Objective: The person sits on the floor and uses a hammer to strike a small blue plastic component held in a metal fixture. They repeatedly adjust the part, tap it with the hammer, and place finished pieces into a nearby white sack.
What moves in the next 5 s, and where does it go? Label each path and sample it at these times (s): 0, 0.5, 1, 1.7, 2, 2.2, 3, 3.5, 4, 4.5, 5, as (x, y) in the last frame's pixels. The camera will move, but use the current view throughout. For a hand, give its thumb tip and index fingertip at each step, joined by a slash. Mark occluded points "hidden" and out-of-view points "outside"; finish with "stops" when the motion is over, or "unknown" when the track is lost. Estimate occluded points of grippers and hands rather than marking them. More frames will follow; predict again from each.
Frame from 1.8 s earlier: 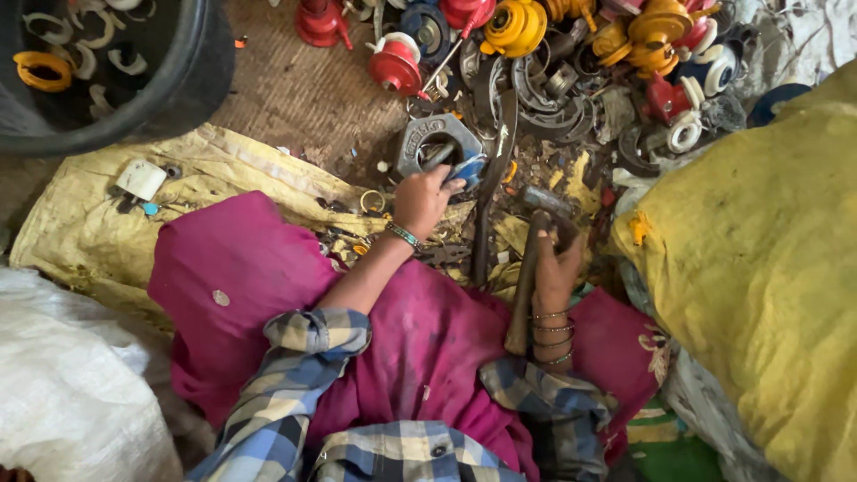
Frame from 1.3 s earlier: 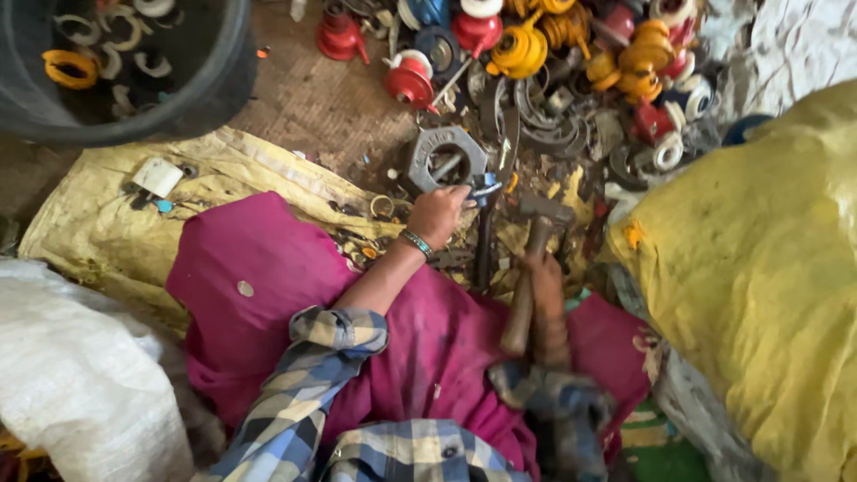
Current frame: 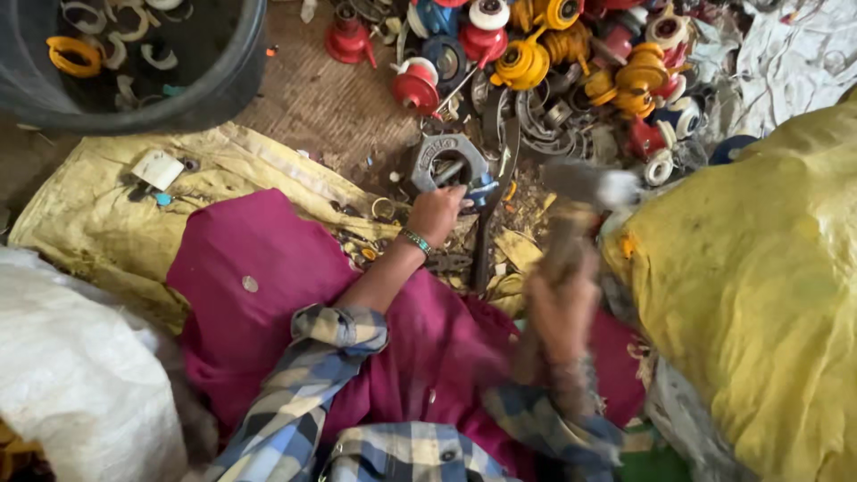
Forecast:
wooden-handled hammer: (568, 234) (519, 238) (562, 240) (741, 293) (511, 231) (582, 226) (750, 292) (601, 236) (532, 230) (628, 246) (775, 304)
right hand: (539, 269)/(581, 236) (507, 254)/(533, 220) (525, 261)/(559, 229) (642, 294)/(734, 292) (506, 257)/(534, 227) (549, 267)/(596, 239) (659, 295)/(721, 283) (560, 272)/(594, 247) (514, 255)/(535, 233) (563, 259)/(609, 233) (692, 300)/(754, 293)

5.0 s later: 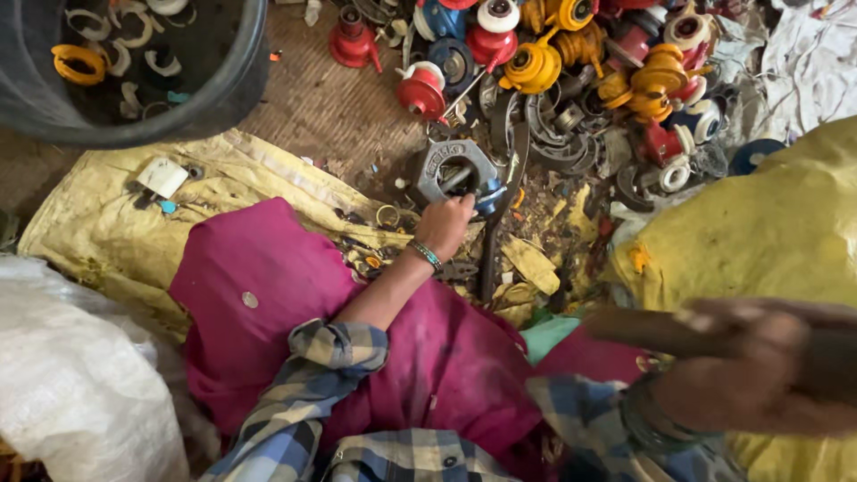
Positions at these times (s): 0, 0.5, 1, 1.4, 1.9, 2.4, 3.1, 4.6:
wooden-handled hammer: (790, 345) (599, 270) (514, 255) (547, 267) (560, 253) stops
round blue plastic component: (487, 199) (485, 192) (479, 193) (478, 201) (473, 201) (502, 209) (504, 201) (486, 224)
left hand: (472, 211)/(466, 208) (467, 205)/(463, 201) (472, 206)/(470, 207) (459, 195)/(462, 183) (466, 200)/(464, 170) (473, 192)/(480, 185) (470, 173)/(473, 167) (491, 220)/(487, 203)
right hand: (702, 327)/(770, 322) (551, 290)/(584, 260) (504, 268)/(520, 253) (531, 276)/(530, 274) (518, 236)/(525, 218) (531, 214)/(524, 204) (532, 214)/(532, 203) (496, 239)/(506, 216)

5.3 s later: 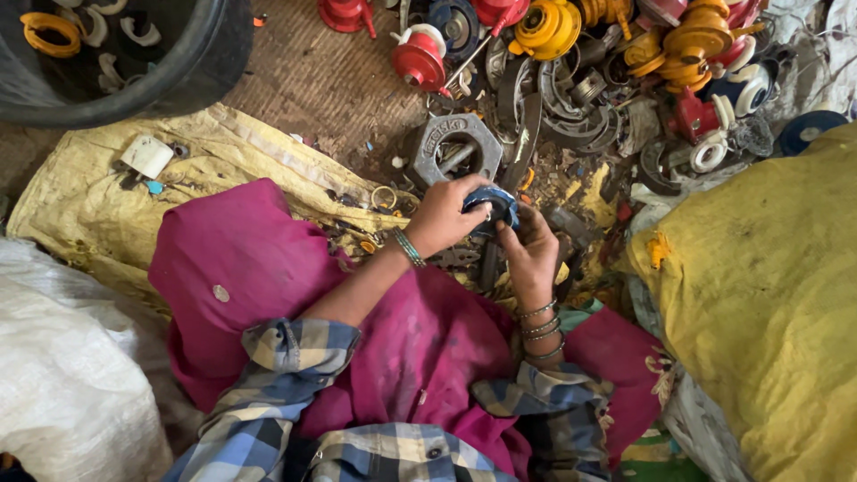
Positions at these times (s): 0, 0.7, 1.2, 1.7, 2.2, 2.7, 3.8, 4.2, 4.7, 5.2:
wooden-handled hammer: (552, 244) (552, 244) (552, 244) (552, 244) (552, 244) (552, 244) (552, 266) (550, 271) (510, 268) (624, 305)
round blue plastic component: (491, 208) (497, 211) (500, 213) (505, 211) (500, 209) (511, 193) (491, 180) (494, 178) (504, 178) (507, 177)
left hand: (490, 207)/(493, 186) (485, 218)/(492, 177) (488, 234)/(499, 205) (490, 214)/(491, 207) (489, 208)/(486, 203) (500, 209)/(489, 175) (473, 188)/(485, 164) (475, 188)/(498, 151) stops
right hand: (502, 224)/(511, 206) (510, 221)/(512, 211) (519, 214)/(517, 206) (524, 214)/(518, 207) (518, 217)/(516, 207) (520, 215)/(523, 198) (556, 258)/(564, 244) (561, 244)/(550, 245) (522, 267)/(569, 238) (594, 287)/(666, 280)

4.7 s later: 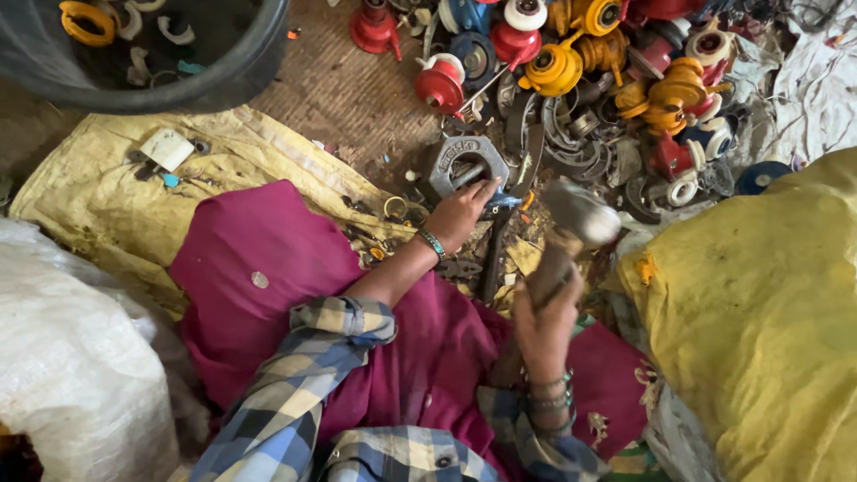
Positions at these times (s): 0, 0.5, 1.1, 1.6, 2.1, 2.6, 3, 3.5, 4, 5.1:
wooden-handled hammer: (554, 265) (666, 299) (706, 324) (623, 278) (540, 256) (528, 248) (623, 252) (534, 265) stops
round blue plastic component: (502, 201) (504, 201) (504, 203) (499, 192) (502, 196) (491, 187) (497, 193) (484, 181) (479, 195) (484, 212)
left hand: (472, 203)/(499, 172) (473, 203)/(501, 172) (477, 205)/(500, 173) (475, 198)/(491, 164) (479, 205)/(494, 167) (477, 200)/(488, 168) (484, 205)/(492, 171) (482, 187)/(479, 163) (469, 199)/(478, 170) (460, 214)/(488, 185)
right hand: (519, 284)/(564, 258) (590, 301)/(656, 297) (600, 303)/(642, 300) (570, 300)/(621, 281) (517, 286)/(554, 254) (516, 276)/(531, 265) (573, 278)/(620, 256) (519, 277)/(526, 266) (516, 273)/(523, 266) (516, 271)/(521, 266)

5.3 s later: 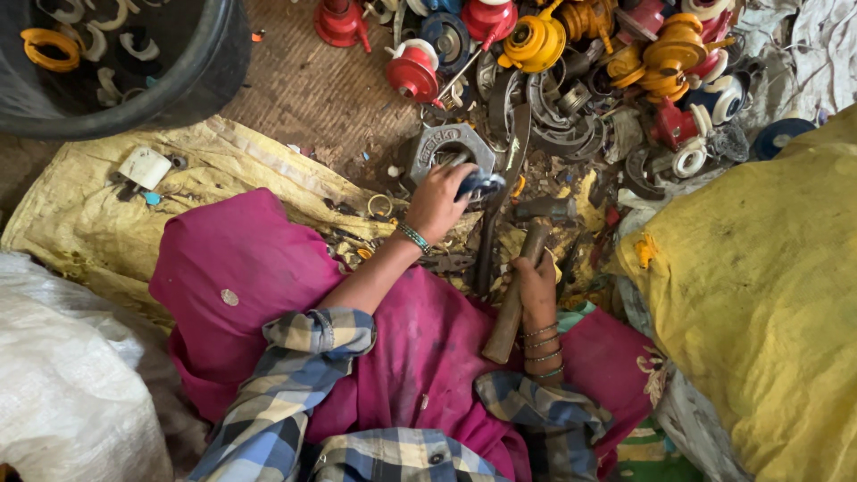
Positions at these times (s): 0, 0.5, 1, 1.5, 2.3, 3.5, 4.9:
round blue plastic component: (479, 185) (475, 184) (457, 167) (479, 186) (485, 192) (486, 189) (467, 163)
left hand: (468, 195)/(474, 165) (476, 197)/(481, 166) (463, 167)/(455, 154) (470, 204)/(477, 165) (466, 200)/(482, 165) (468, 189)/(482, 155) (460, 174)/(456, 141)
right hand: (517, 258)/(523, 251) (516, 258)/(523, 251) (519, 257)/(524, 251) (518, 257)/(524, 252) (507, 269)/(546, 238) (520, 262)/(557, 233) (504, 272)/(520, 249)

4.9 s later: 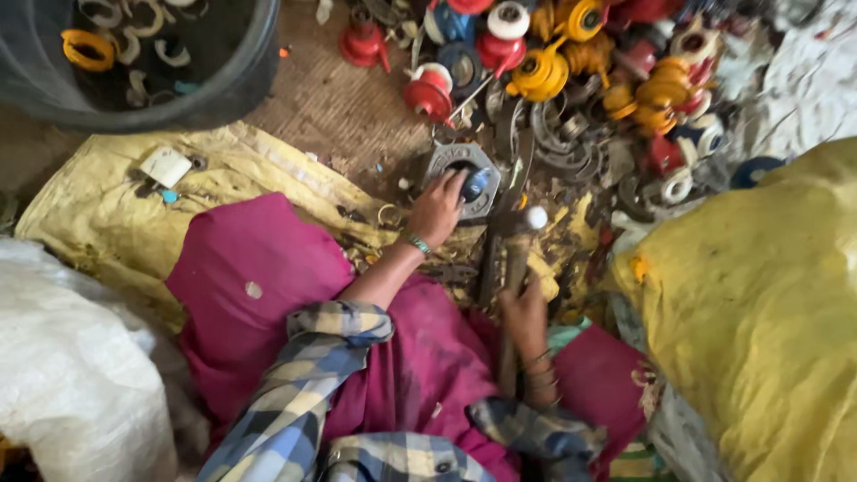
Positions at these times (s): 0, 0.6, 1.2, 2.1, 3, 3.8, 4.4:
wooden-handled hammer: (516, 264) (527, 272) (524, 275) (514, 255) (506, 246) (553, 244) (539, 268)
round blue plastic component: (471, 183) (461, 173) (471, 211) (470, 199) (472, 184) (477, 189) (467, 196)
left hand: (464, 193)/(462, 162) (460, 182)/(457, 159) (477, 210)/(471, 198) (469, 195)/(452, 190) (477, 200)/(466, 187) (472, 192)/(459, 183) (444, 190)/(459, 162)
right hand: (502, 289)/(517, 268) (516, 283)/(516, 279) (515, 283)/(516, 278) (496, 286)/(525, 252) (495, 261)/(517, 237) (542, 272)/(561, 248) (536, 262)/(538, 271)

